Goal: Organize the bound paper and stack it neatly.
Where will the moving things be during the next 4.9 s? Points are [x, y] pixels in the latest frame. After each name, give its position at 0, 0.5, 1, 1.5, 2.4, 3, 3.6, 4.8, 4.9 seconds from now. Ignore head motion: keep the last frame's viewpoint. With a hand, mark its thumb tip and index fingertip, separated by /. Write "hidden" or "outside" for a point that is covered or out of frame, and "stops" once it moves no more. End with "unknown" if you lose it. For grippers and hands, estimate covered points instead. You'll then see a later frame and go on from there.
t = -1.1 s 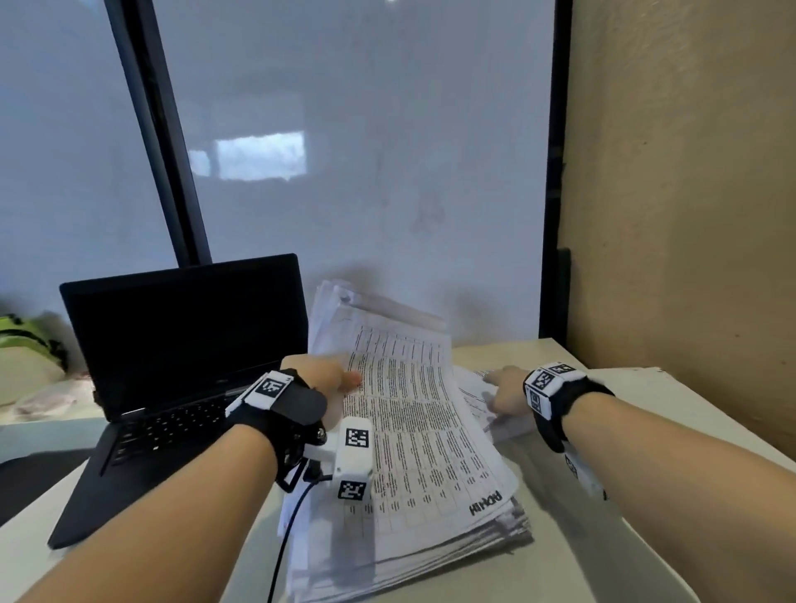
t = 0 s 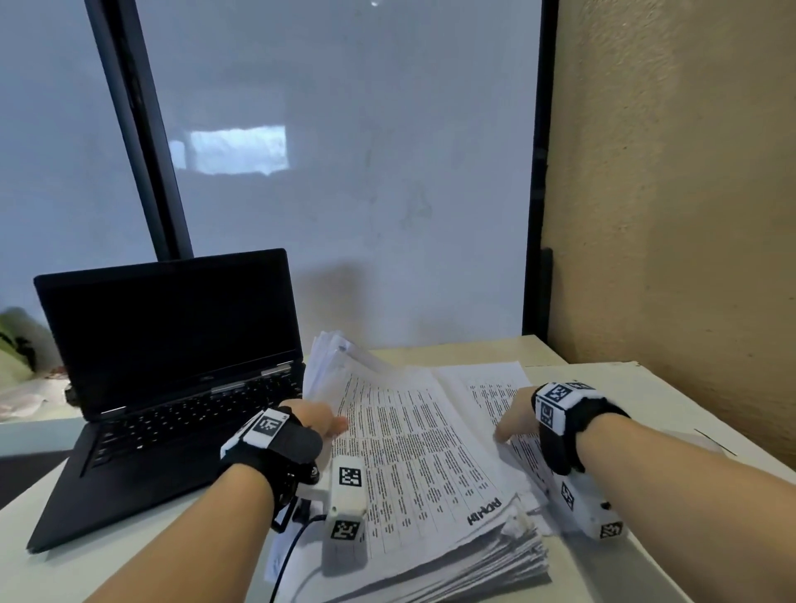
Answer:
thick stack of printed papers: hidden [447, 466] [451, 461] [445, 405] [455, 413] [459, 393] [450, 389] [440, 371] [438, 369]
thin set of printed sheets: [498, 416] [527, 420] hidden hidden hidden hidden hidden hidden hidden
right hand: [501, 430]/[516, 416] [529, 428]/[543, 424] [492, 404]/[523, 408] [506, 389]/[489, 332] [519, 370]/[546, 295] [523, 342]/[535, 291] [514, 361]/[531, 315] [528, 467]/[536, 411] [526, 462]/[539, 404]

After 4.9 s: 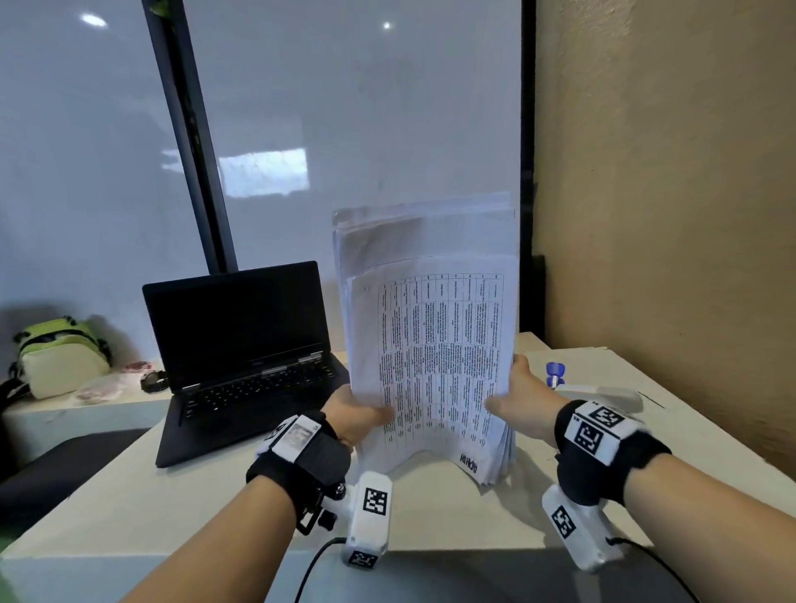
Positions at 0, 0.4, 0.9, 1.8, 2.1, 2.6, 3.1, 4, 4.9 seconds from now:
thick stack of printed papers: [429, 339] [422, 309] [431, 356] [444, 409] [437, 411] [441, 412] [442, 415] [446, 410] [459, 412]
left hand: [399, 413]/[389, 397] [394, 385]/[374, 364] [385, 341]/[362, 348] [376, 378]/[367, 388] [365, 394]/[342, 419] [384, 411]/[366, 434] [388, 418]/[358, 421] [421, 444]/[408, 440] [459, 413]/[439, 404]
right hand: [488, 398]/[501, 363] [496, 369]/[490, 339] [477, 371]/[488, 328] [493, 400]/[499, 401] [510, 401]/[519, 413] [505, 401]/[500, 423] [528, 417]/[524, 422] [522, 414]/[520, 420] [530, 380]/[544, 392]

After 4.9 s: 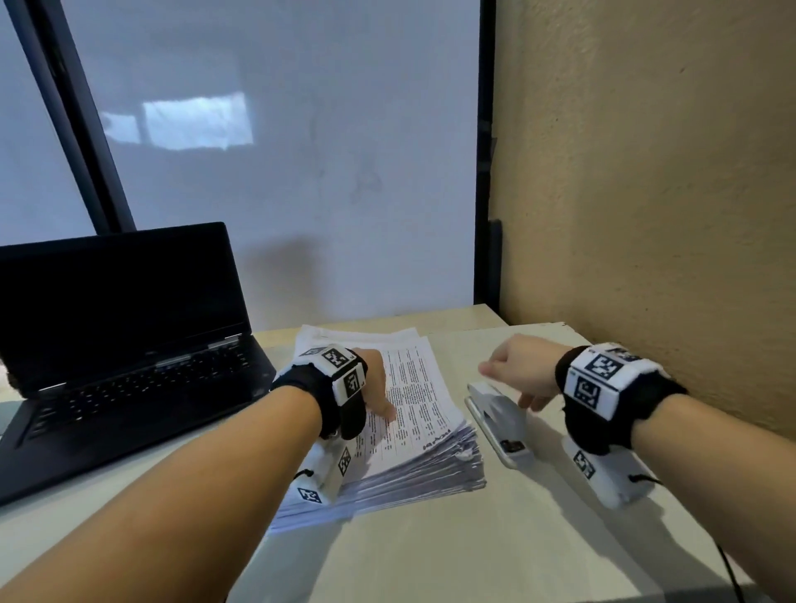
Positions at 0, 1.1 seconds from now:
left hand: [396, 413]/[374, 400] [405, 399]/[387, 372]
right hand: [480, 372]/[496, 384] [456, 345]/[470, 361]

